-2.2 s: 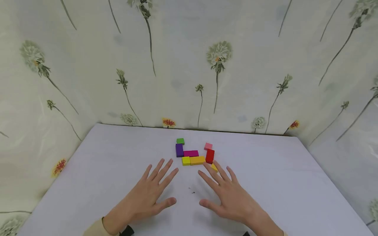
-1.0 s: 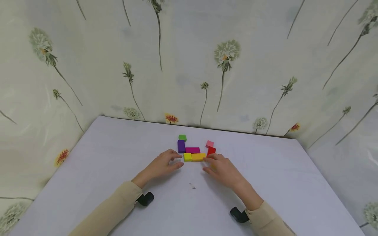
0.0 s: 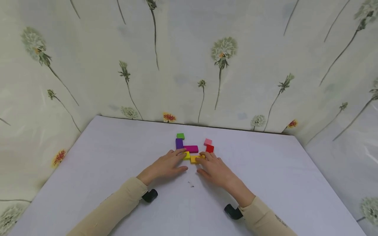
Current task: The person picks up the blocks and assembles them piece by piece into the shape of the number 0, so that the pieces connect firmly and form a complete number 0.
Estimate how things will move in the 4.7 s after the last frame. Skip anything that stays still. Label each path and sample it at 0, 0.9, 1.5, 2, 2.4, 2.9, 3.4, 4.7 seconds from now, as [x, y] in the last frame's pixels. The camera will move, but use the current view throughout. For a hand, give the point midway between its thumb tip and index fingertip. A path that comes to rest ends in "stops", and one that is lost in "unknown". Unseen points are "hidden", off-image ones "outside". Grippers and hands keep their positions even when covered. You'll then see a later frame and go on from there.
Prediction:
long orange block: [197, 159] [195, 165] [196, 168] [196, 170] [197, 170] [197, 173] [193, 180] [191, 202]
right hand: [203, 164] [203, 167] [203, 167] [203, 168] [206, 169] [207, 170] [203, 177] [201, 197]

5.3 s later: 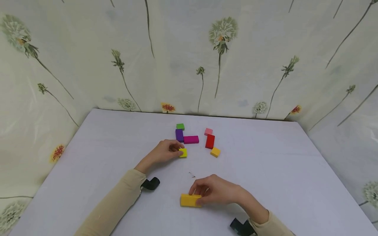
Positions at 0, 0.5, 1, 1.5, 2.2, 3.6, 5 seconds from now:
yellow square block: [183, 153] [182, 153] [182, 154] [182, 154] [181, 157] [172, 177] [173, 188]
left hand: [191, 150] [190, 150] [190, 150] [190, 152] [189, 154] [180, 172] [183, 184]

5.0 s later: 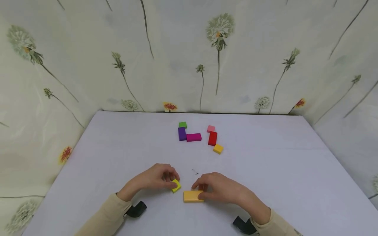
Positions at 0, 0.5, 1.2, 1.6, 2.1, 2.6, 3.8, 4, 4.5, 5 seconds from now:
left hand: [186, 181] [187, 185] [187, 185] [187, 184] [190, 182] [194, 207] [191, 208] stops
right hand: [202, 191] [203, 191] [202, 191] [203, 191] [202, 191] [203, 191] [224, 144] [226, 146] stops

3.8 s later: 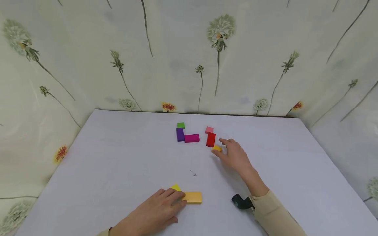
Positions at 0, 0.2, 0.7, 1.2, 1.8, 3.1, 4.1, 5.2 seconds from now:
orange square block: [217, 149] [217, 149] [217, 149] [217, 151] [214, 152] [209, 165] [206, 179] [207, 184]
right hand: [223, 146] [224, 147] [222, 149] [223, 149] [221, 149] [215, 164] [212, 176] [212, 183]

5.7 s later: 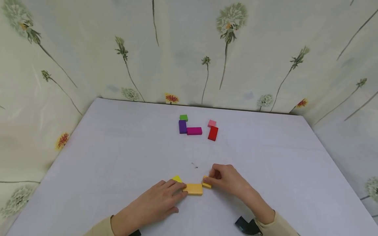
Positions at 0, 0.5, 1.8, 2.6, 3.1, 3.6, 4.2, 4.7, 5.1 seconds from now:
long red block: [213, 133] [213, 133] [213, 133] [213, 134] [214, 134] [214, 135] [212, 143] [210, 148] [209, 152]
right hand: [214, 178] [214, 178] [225, 147] [222, 133] [223, 133] [224, 132] [220, 139] [219, 144] [217, 147]

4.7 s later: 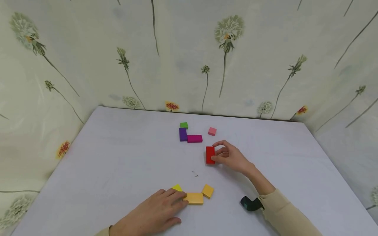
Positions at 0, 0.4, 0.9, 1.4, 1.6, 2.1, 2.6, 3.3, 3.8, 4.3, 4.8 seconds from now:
long red block: [210, 155] [209, 159] [208, 164] [208, 167] [209, 167] [208, 170] [208, 174] stops
left hand: [191, 210] [191, 210] [191, 209] [191, 210] [192, 209] [191, 210] [192, 210] [191, 210] [192, 210] [190, 192] [183, 150]
right hand: [219, 151] [217, 154] [217, 159] [215, 162] [215, 163] [215, 165] [215, 169] [215, 183] [207, 207] stops

